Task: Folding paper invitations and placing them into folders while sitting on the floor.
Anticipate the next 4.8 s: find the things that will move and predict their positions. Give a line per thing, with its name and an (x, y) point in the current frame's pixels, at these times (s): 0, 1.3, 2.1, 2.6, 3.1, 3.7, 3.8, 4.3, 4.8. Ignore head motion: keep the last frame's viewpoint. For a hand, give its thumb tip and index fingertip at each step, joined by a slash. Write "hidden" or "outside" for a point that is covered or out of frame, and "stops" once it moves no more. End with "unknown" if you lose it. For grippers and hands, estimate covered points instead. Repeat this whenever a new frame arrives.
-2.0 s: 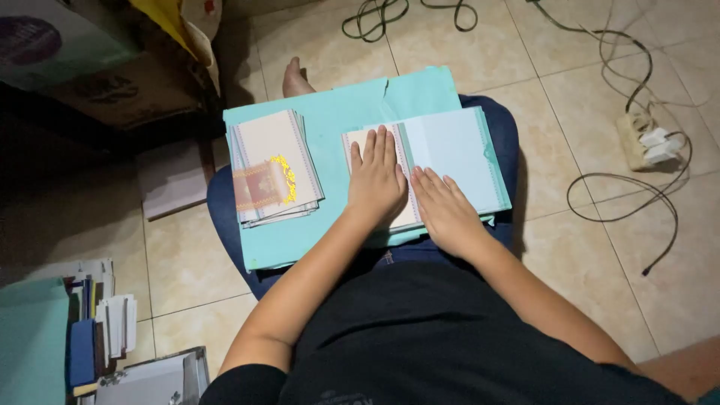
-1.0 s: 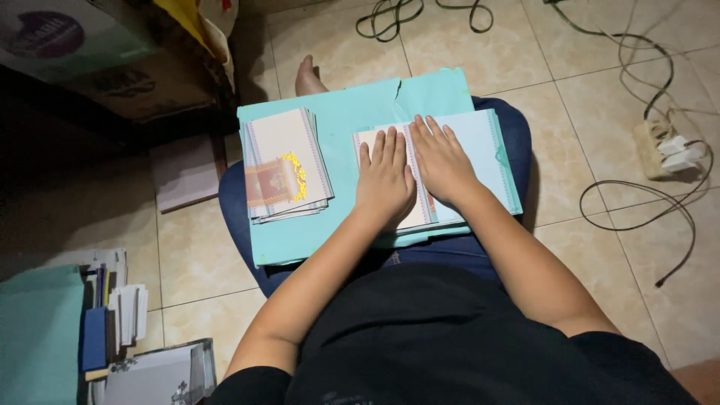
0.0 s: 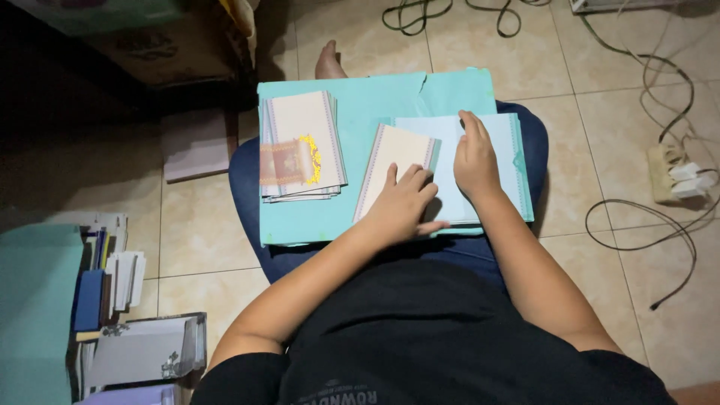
cream and teal paper invitation: (396, 178) (316, 132) stops
left hand: (444, 227)/(431, 194) (425, 176)/(410, 140) (402, 151)/(397, 115) (446, 150)/(445, 122) (443, 144)/(442, 119) stops
right hand: (468, 134)/(461, 111) (497, 170)/(523, 158) (459, 192)/(452, 170) (471, 185)/(460, 164) (461, 158)/(452, 131) (456, 144)/(454, 116) (457, 154)/(454, 127) stops

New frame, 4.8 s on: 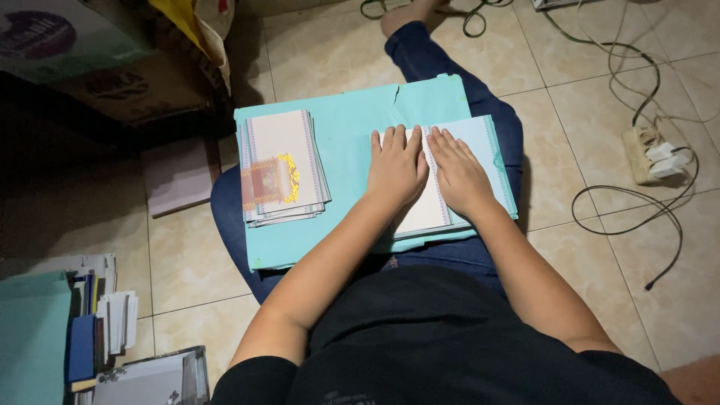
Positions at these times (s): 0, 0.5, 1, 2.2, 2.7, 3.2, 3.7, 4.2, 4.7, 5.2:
cream and teal paper invitation: (443, 177) (443, 176) (447, 175) (445, 174) (444, 173) (444, 173) (454, 176) (441, 179) (443, 179) (416, 178)
left hand: (423, 153)/(417, 128) (422, 153)/(418, 128) (426, 150)/(421, 125) (426, 149)/(421, 125) (425, 148)/(420, 124) (429, 152)/(433, 128) (415, 141)/(420, 102) (449, 188)/(453, 175) (419, 195)/(438, 168) (386, 182)/(369, 144)
right hand: (442, 161)/(428, 136) (443, 163)/(429, 136) (448, 171)/(438, 145) (448, 188)/(438, 160) (448, 195)/(441, 167) (439, 170)/(438, 143) (442, 206)/(452, 169) (454, 194)/(457, 182) (470, 191)/(490, 169) (454, 185)/(461, 155)

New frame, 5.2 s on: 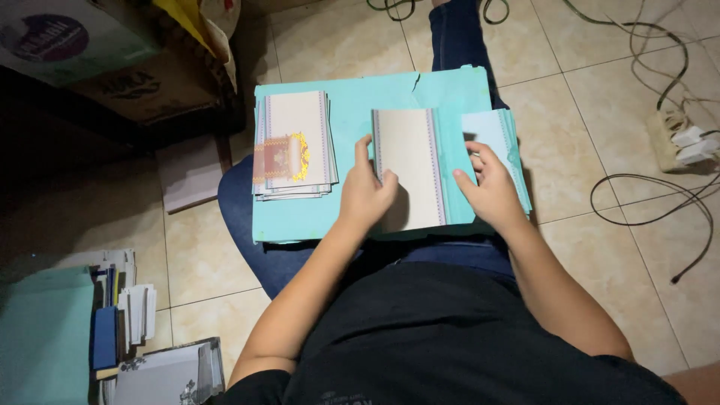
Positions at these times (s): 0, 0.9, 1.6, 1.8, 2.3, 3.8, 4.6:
cream and teal paper invitation: (421, 169) (402, 176) stops
left hand: (390, 173)/(372, 136) (418, 164)/(417, 137) (415, 166)/(414, 138) (416, 167)/(414, 139) (413, 165)/(413, 139) (417, 166)/(428, 136) (415, 163)/(413, 131)
right hand: (459, 176)/(466, 145) (440, 191)/(428, 164) (442, 193)/(426, 164) (443, 188)/(425, 160) (441, 194)/(427, 166) (441, 183)/(432, 155) (438, 156)/(421, 130)

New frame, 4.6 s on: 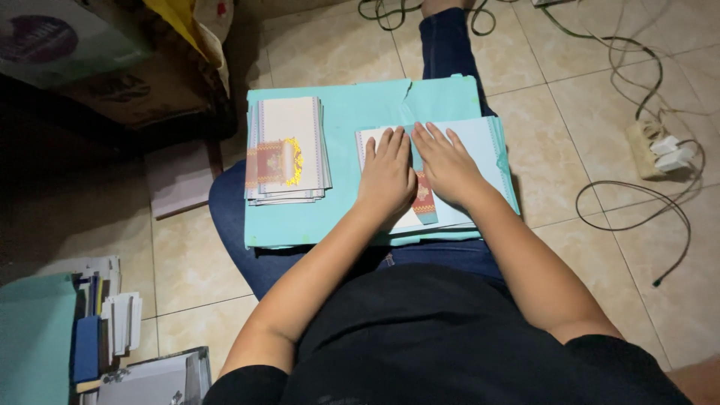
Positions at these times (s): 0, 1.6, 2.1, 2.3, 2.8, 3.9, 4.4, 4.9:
left hand: (406, 167)/(405, 136) (403, 170)/(405, 163) (416, 166)/(426, 158) (406, 170)/(427, 146) (420, 169)/(416, 172) (411, 167)/(406, 137) (410, 163)/(401, 132) (406, 162)/(397, 132)
right hand: (429, 160)/(413, 135) (480, 230)/(477, 223) (423, 193)/(441, 155) (429, 195)/(438, 155) (442, 179)/(431, 160) (424, 179)/(415, 151) (425, 189)/(416, 160) (429, 198)/(421, 169)

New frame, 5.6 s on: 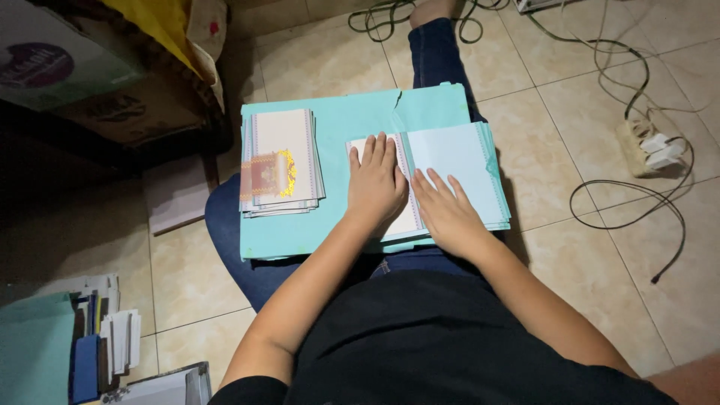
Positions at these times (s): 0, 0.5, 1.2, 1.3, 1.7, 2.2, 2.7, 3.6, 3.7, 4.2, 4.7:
cream and teal paper invitation: (387, 185) (391, 185) (391, 183) (391, 183) (385, 185) (363, 204) (307, 201) (254, 172) stops
large teal lap board: (359, 172) (359, 172) (359, 172) (359, 172) (359, 172) (359, 172) (359, 172) (368, 174) (361, 173) (365, 167) (374, 170)
left hand: (399, 170)/(391, 140) (398, 167)/(389, 140) (407, 191)/(403, 158) (407, 192)/(401, 158) (411, 203)/(419, 174) (404, 266)/(416, 212) (327, 213)/(335, 181) (261, 194)/(244, 198) (261, 196)/(241, 200) (267, 204)/(248, 206) (274, 203)/(258, 205)
right hand: (422, 207)/(412, 179) (415, 174)/(406, 147) (416, 161)/(407, 134) (415, 160)/(407, 133) (443, 186)/(430, 167) (441, 188)/(432, 171) (436, 194)/(432, 175) (474, 179)/(492, 162) (467, 170)/(485, 153) (469, 156)/(483, 141) (480, 157)/(494, 145)

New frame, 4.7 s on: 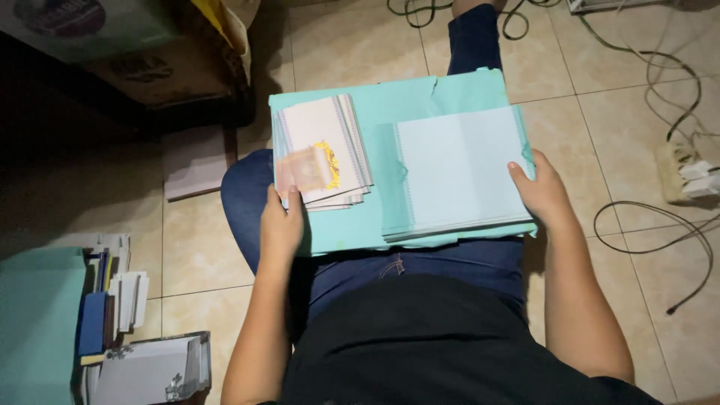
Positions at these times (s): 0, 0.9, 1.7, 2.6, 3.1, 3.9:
cream and teal paper invitation: (464, 169) (464, 169) (456, 179) (463, 177) (453, 182) (462, 177)
left hand: (295, 186)/(277, 186) (428, 264)/(424, 264) (463, 184)/(464, 156) (415, 147)/(408, 121) (414, 158)/(431, 147) (449, 151)/(446, 124)
right hand: (510, 162)/(524, 152) (510, 166)/(534, 155) (518, 171)/(531, 153) (463, 192)/(462, 168) (467, 190)/(458, 169) (463, 172)/(453, 145)

